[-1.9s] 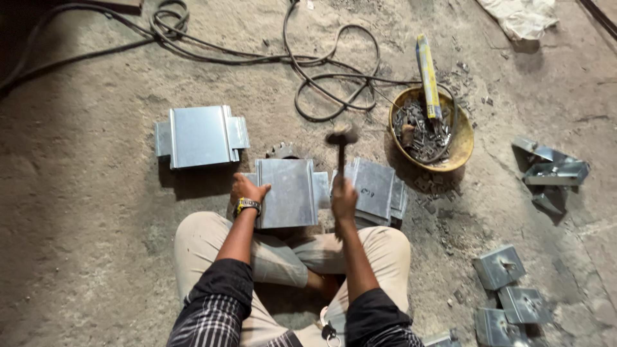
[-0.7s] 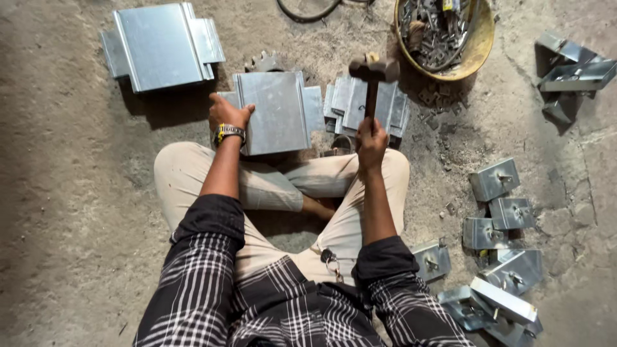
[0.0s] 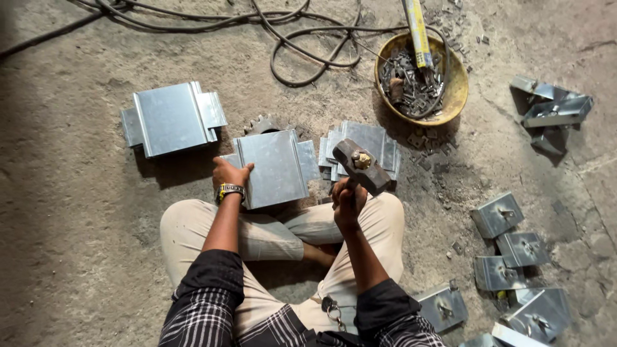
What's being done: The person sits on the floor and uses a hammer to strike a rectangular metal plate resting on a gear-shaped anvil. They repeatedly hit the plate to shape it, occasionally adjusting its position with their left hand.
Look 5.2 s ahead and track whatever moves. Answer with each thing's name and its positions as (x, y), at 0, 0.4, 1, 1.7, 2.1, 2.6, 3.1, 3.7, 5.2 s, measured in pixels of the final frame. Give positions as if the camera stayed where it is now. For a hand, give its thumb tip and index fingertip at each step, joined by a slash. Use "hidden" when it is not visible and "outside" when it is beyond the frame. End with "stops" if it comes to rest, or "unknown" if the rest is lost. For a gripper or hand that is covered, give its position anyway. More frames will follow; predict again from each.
hammer with wooden handle: (359, 173) (325, 149) (304, 149) (333, 135) (434, 123) (333, 125) (326, 142) (417, 155) (337, 140)
left hand: (252, 165)/(221, 163) (253, 166)/(222, 163) (254, 165)/(221, 162) (253, 165)/(222, 162) (254, 165)/(223, 163) (254, 161)/(223, 161) (254, 159)/(223, 158) (253, 157)/(223, 157) (251, 151)/(223, 152)
right hand: (350, 192)/(340, 192) (322, 176)/(320, 185) (308, 170)/(310, 179) (320, 154)/(319, 159) (377, 155)/(369, 155) (330, 154)/(326, 169) (317, 156)/(313, 164) (365, 171)/(354, 160) (322, 164)/(331, 153)

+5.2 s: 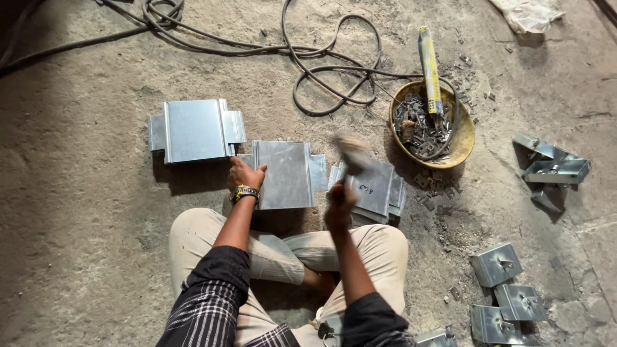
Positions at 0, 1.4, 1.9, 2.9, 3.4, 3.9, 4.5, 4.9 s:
hammer with wooden handle: (351, 164) (353, 161) (432, 156) (323, 165) (353, 168) (436, 179) (403, 153) (331, 167)
rectangular metal plate with side tabs: (283, 174) (283, 168) (281, 166) (280, 165) (282, 165) stops
left hand: (265, 167)/(239, 166) (265, 160)/(237, 159) (263, 158)/(236, 156) (263, 155)/(235, 154) (264, 157)/(237, 155) (264, 154)/(237, 153) stops
right hand: (335, 184)/(344, 175) (337, 185)/(334, 184) (385, 194)/(373, 188) (324, 187)/(320, 203) (337, 190)/(330, 192) (379, 202)/(368, 195) (371, 200)/(359, 199) (331, 192)/(326, 203)

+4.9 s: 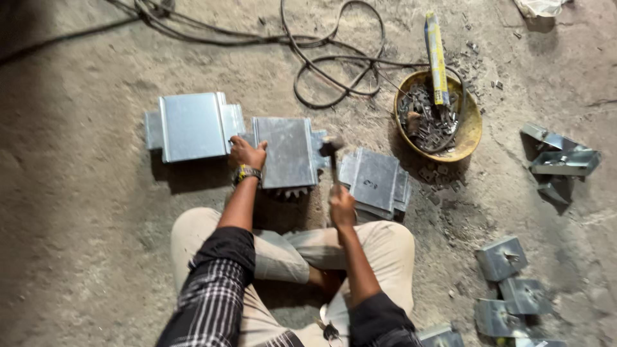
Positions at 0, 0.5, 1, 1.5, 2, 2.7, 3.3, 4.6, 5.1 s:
hammer with wooden handle: (333, 158) (352, 161) (414, 170) (346, 146) (323, 163) (320, 163) (324, 171) (329, 171) (333, 168)
rectangular metal plate with side tabs: (284, 152) (283, 150) (283, 148) (283, 145) (282, 145) (280, 142) (281, 141) (280, 134) (281, 142)
left hand: (265, 143)/(234, 141) (264, 142)/(237, 142) (263, 139)/(238, 140) (264, 137)/(237, 138) (264, 135)/(237, 136) (262, 134)/(235, 135) (263, 132)/(236, 134) (259, 126)/(234, 128) (260, 132)/(235, 133)
right hand: (333, 184)/(328, 195) (340, 184)/(334, 192) (373, 194)/(365, 195) (343, 184)/(340, 195) (326, 183)/(327, 191) (326, 187)/(327, 198) (326, 191)/(326, 204) (332, 197)/(329, 207) (335, 193)/(334, 195)

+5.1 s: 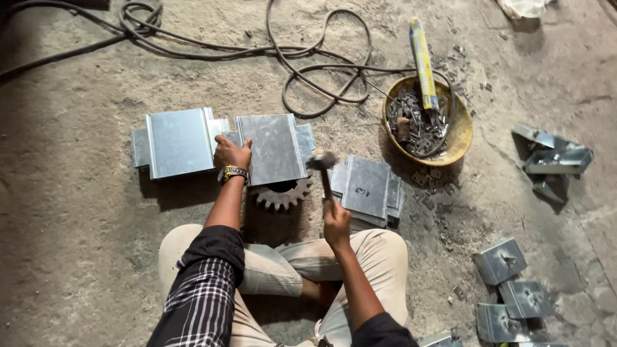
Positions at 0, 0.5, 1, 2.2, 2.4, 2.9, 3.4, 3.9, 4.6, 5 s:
hammer with wooden handle: (324, 173) (331, 174) (316, 179) (327, 171) (309, 174) (316, 167) (314, 174) (309, 173) (315, 173) (311, 178)
left hand: (251, 140)/(225, 142) (251, 141)/(225, 142) (252, 141)/(225, 142) (252, 144)/(225, 145) (252, 146)/(225, 145) (251, 146)/(225, 145) (251, 144)/(224, 144) (256, 152)/(227, 150) stops
right hand: (327, 198)/(326, 200) (330, 208)/(329, 206) (323, 204)/(322, 210) (327, 198)/(323, 203) (315, 195)/(316, 203) (320, 194)/(319, 202) (317, 201)/(319, 210) (316, 195)/(315, 204) (320, 197)/(319, 201) (320, 200)/(323, 208)

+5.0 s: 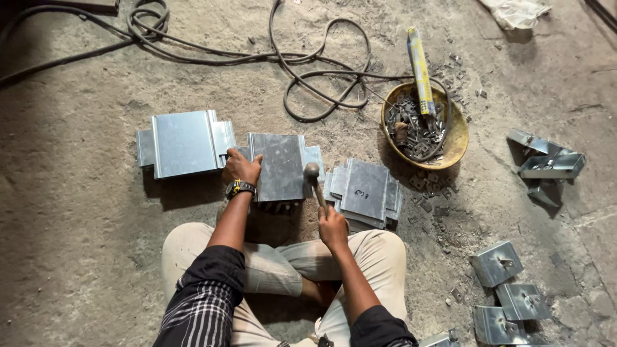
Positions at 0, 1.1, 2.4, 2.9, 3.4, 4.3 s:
hammer with wooden handle: (315, 184) (321, 181) (322, 173) (327, 169) (328, 168) (320, 168)
rectangular metal plate with side tabs: (278, 167) (278, 169) (281, 186) (281, 187) (285, 193) (283, 192)
left hand: (261, 158)/(235, 157) (260, 160)/(234, 159) (264, 175)/(235, 171) (262, 177)/(235, 175) (266, 183)/(237, 180) (263, 183)/(234, 179)
right hand: (324, 206)/(327, 214) (327, 201)/(327, 208) (326, 196)/(325, 204) (329, 200)/(328, 205) (328, 194)/(325, 201) (327, 193)/(325, 200)

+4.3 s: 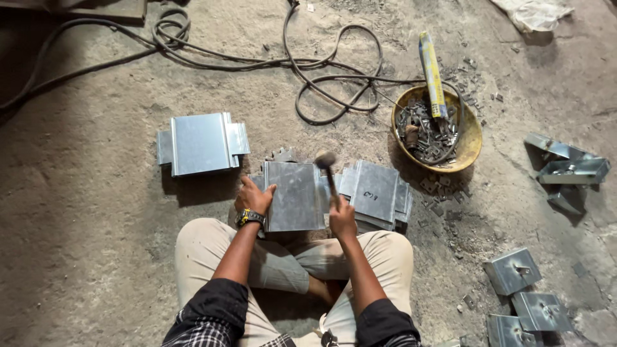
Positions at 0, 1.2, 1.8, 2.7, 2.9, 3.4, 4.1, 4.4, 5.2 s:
rectangular metal plate with side tabs: (293, 197) (293, 198) (290, 198) (276, 176) (277, 174) (277, 174) (279, 170) (278, 171) (273, 167)
left hand: (274, 187)/(247, 183) (274, 188)/(247, 187) (271, 188)/(245, 186) (259, 162)/(232, 156) (260, 162)/(234, 158) (260, 161)/(234, 156) (261, 158)/(235, 152) (260, 157)/(235, 153) (255, 153)/(230, 150)

